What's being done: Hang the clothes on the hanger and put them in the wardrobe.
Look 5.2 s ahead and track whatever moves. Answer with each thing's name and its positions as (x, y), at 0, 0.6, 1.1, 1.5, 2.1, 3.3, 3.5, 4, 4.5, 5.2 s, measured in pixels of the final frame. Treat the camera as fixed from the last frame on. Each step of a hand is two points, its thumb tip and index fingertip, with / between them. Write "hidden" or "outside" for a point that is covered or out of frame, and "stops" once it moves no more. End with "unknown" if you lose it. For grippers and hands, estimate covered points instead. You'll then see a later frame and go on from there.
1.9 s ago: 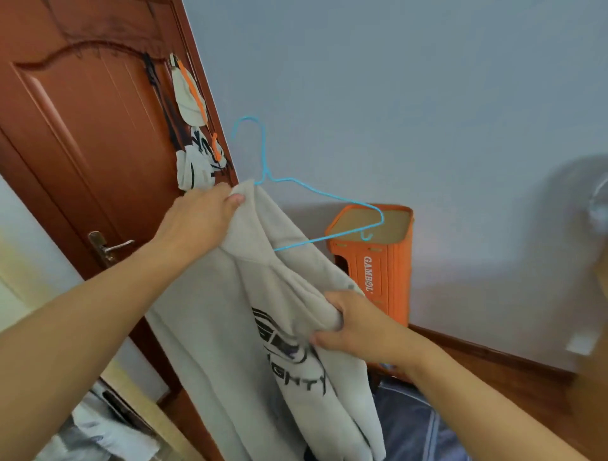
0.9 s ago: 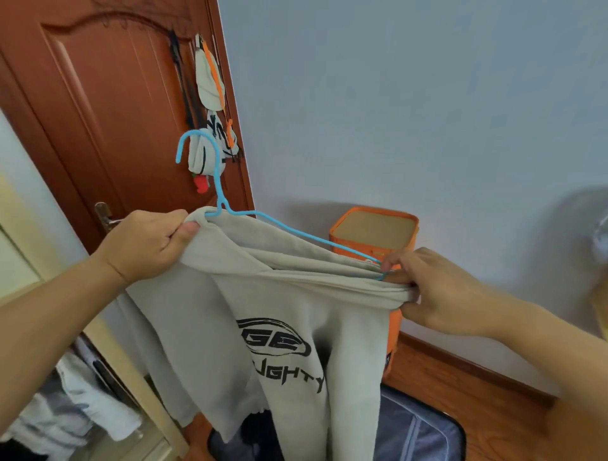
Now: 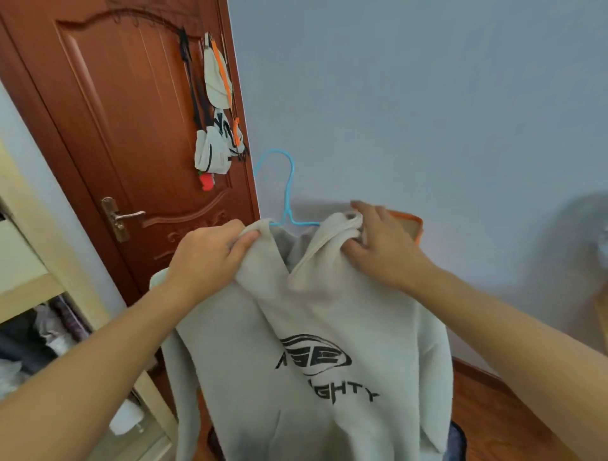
light gray hoodie with black logo: (309, 356) (283, 333) (247, 341) (275, 322) (285, 330) outside outside hidden outside outside
blue hanger: (288, 223) (313, 244) (257, 208) (259, 169) (262, 195) outside outside hidden outside hidden
left hand: (254, 232)/(234, 247) (245, 217)/(234, 229) (191, 187)/(177, 219) (129, 227)/(125, 249) (206, 227)/(181, 240) outside outside outside unknown
right hand: (342, 240)/(347, 228) (377, 219)/(377, 205) (318, 253)/(333, 265) (343, 198)/(357, 219) (352, 213)/(372, 235) outside outside unknown

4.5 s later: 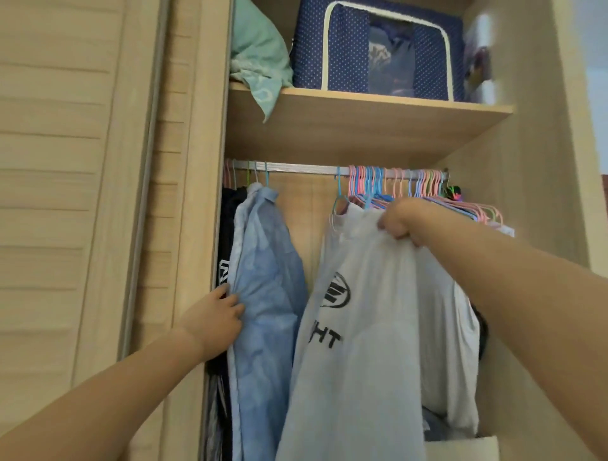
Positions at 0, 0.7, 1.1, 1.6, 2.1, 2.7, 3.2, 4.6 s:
light gray hoodie with black logo: (361, 342) (329, 267) (327, 285) (314, 298) (339, 290) (339, 290) (328, 288) hidden
blue hanger: (368, 204) (318, 164) (326, 190) (322, 192) (339, 191) (339, 191) (326, 189) hidden
pink hanger: hidden hidden hidden hidden hidden hidden (336, 196) outside
white top on a teal hanger: (329, 242) (329, 242) (329, 242) (329, 242) (329, 242) (329, 242) (376, 304) hidden
left hand: (229, 323)/(231, 319) (227, 231)/(230, 209) (226, 232)/(223, 226) (223, 233)/(220, 230) (222, 232)/(217, 229) (224, 233)/(219, 230) (224, 233)/(219, 228) outside
right hand: (399, 229)/(395, 227) (340, 177)/(336, 170) (341, 218)/(342, 206) (321, 212)/(323, 203) (345, 187)/(355, 185) (392, 206)/(390, 201) (353, 204)/(360, 211) unknown

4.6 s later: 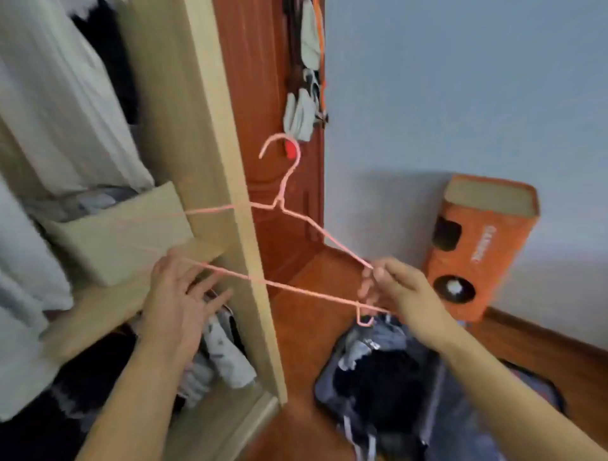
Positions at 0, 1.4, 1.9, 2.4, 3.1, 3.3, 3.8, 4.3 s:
pink hanger: (271, 238) (416, 384) (421, 392) (494, 313) (547, 211) (595, 207) outside (549, 243)
two-tone gray TRUESELF shirt: hidden (380, 340) (381, 335) (420, 280) (504, 289) (523, 301) (538, 302) (511, 342)
left hand: (185, 250)/(196, 253) (355, 376)/(356, 372) (360, 346)/(365, 347) (416, 248)/(430, 247) (464, 207)/(466, 201) (480, 269)/(481, 268) (470, 214)/(478, 207) (551, 218)/(560, 217)
right hand: (375, 271)/(367, 281) (429, 384)/(423, 383) (434, 393)/(426, 392) (495, 306)/(488, 305) (519, 181)/(542, 194) (575, 167)/(587, 185) outside (537, 265)/(545, 268)

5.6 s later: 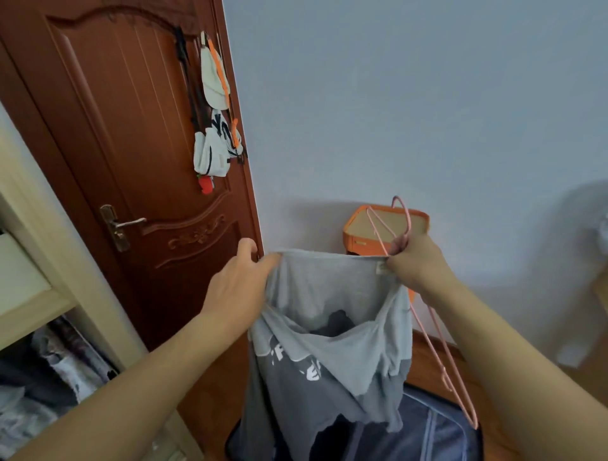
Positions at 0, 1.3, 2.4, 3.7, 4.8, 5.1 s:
pink hanger: (416, 290) (358, 274) (242, 226) (262, 239) (259, 205) (217, 202)
two-tone gray TRUESELF shirt: (323, 356) (303, 338) (253, 355) (275, 340) (277, 342) (217, 326)
left hand: (261, 274)/(269, 255) (317, 242)/(318, 235) (206, 210)/(206, 212) (220, 224)/(230, 222) (195, 198)/(183, 211) (145, 186)/(140, 187)
right hand: (397, 258)/(390, 255) (363, 245)/(355, 261) (362, 327)/(341, 314) (351, 244)/(362, 254) (380, 237)/(387, 202) (421, 255)/(399, 244)

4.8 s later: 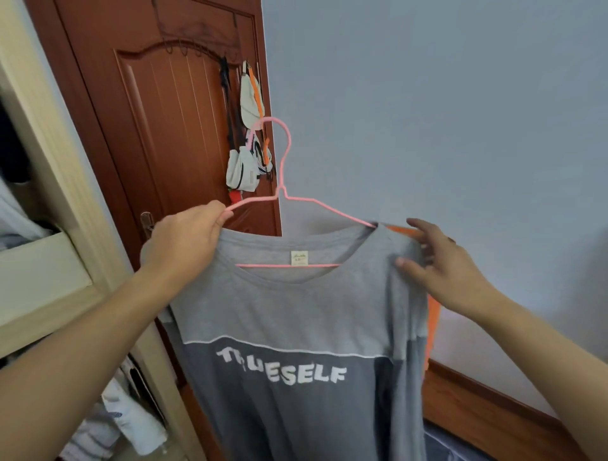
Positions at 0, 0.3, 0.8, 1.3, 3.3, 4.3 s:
pink hanger: (283, 221) (245, 215) (226, 218) (218, 221) outside outside
two-tone gray TRUESELF shirt: (290, 352) (236, 331) (226, 326) (240, 347) outside outside
left hand: (226, 211)/(215, 222) (185, 198)/(180, 198) (151, 224)/(150, 218) (157, 210)/(156, 216) unknown
right hand: (397, 258)/(405, 224) (440, 280)/(418, 267) (384, 251)/(375, 257) (316, 232)/(333, 246) outside outside

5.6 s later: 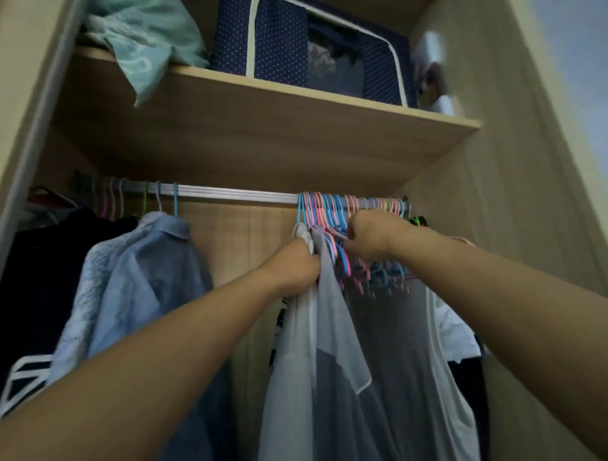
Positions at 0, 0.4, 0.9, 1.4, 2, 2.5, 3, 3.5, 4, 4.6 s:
light gray hoodie with black logo: (288, 366) (313, 362) (310, 371) (262, 397) (277, 384) (258, 384) (261, 374) (261, 374) hidden hidden
blue hanger: (298, 219) (305, 216) (309, 216) (300, 217) (292, 218) (282, 218) (276, 224) hidden hidden hidden
pink hanger: (320, 234) (329, 230) (336, 232) (312, 229) (302, 227) (292, 226) (288, 233) hidden hidden hidden
two-tone gray TRUESELF shirt: (347, 371) (367, 369) (364, 371) (308, 381) (319, 381) (311, 380) outside outside hidden hidden
lavender hanger: hidden hidden hidden hidden (317, 237) (309, 226) (376, 270) outside hidden hidden
white top on a teal hanger: (313, 356) (349, 351) (347, 349) hidden hidden hidden (298, 292) hidden hidden hidden
left hand: (327, 252)/(315, 247) (337, 243)/(331, 224) (334, 263)/(342, 234) (301, 263)/(295, 232) (297, 258)/(293, 235) (285, 267)/(285, 241) (330, 360)/(323, 307) outside unknown
right hand: (346, 245)/(361, 246) (339, 226)/(350, 245) (357, 246)/(360, 250) (342, 256)/(347, 238) (340, 253)/(340, 242) (337, 220)/(338, 216) (456, 304)/(454, 312) unknown

